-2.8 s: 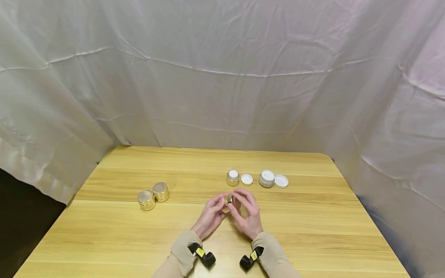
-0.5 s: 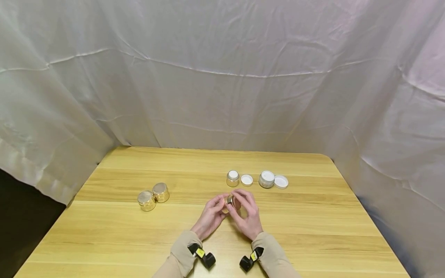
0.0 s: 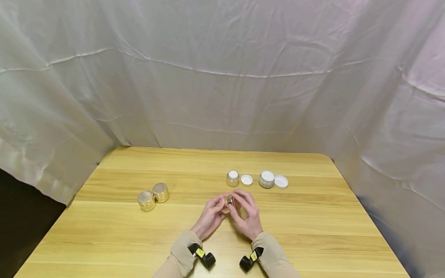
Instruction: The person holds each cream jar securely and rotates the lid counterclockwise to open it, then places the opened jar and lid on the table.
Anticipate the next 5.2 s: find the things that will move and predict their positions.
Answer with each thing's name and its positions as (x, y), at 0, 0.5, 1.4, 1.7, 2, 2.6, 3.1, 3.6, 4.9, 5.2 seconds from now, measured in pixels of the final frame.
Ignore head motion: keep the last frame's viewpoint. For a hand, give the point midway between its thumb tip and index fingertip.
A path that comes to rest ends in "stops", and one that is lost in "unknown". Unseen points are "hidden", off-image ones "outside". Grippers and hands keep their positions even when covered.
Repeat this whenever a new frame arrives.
small glass cream jar: (227, 204) (227, 204) (227, 204) (227, 204) (227, 204) (229, 203) (223, 197) (219, 192) (199, 182) (199, 180)
gold lid with white lining: (234, 202) (234, 203) (234, 202) (234, 203) (236, 202) (240, 200) (237, 200) (232, 201) (224, 199) (218, 191)
left hand: (231, 197) (230, 198) (230, 198) (230, 197) (230, 197) (228, 196) (221, 191) (220, 193) (204, 181) (203, 179)
right hand: (232, 200) (231, 200) (231, 200) (230, 200) (233, 199) (243, 194) (240, 194) (231, 201) (226, 197) (221, 190)

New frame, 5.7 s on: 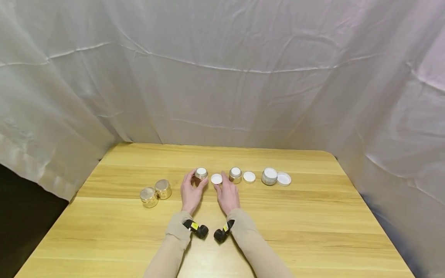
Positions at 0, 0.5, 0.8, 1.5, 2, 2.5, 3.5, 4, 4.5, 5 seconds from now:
small glass cream jar: (163, 192) (163, 192) (163, 192) (163, 192) (163, 192) (163, 192) (166, 190) (167, 189) (172, 188) (181, 187)
gold screw lid: (162, 185) (162, 185) (162, 185) (162, 185) (162, 185) (162, 185) (165, 183) (167, 182) (171, 181) (180, 181)
left hand: (203, 174) (204, 173) (204, 174) (204, 173) (200, 179) (185, 180) (179, 181) (173, 182) (172, 182) (177, 181)
right hand: (220, 178) (219, 177) (220, 179) (229, 199) stops

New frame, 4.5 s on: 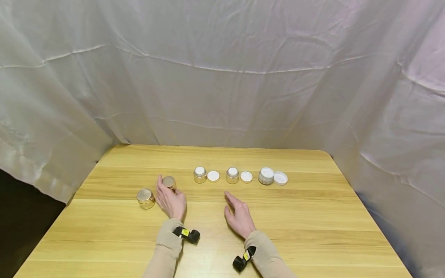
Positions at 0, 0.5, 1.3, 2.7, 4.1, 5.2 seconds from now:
small glass cream jar: (170, 188) (178, 187) (184, 183) (220, 191) (225, 202) (225, 201)
gold screw lid: (168, 181) (178, 181) (183, 177) (224, 184) (231, 199) (230, 200)
left hand: (169, 183) (174, 181) (182, 179) (219, 188) (228, 195) (230, 196)
right hand: (226, 199) (226, 199) (228, 198) (240, 192) (228, 197) (228, 197)

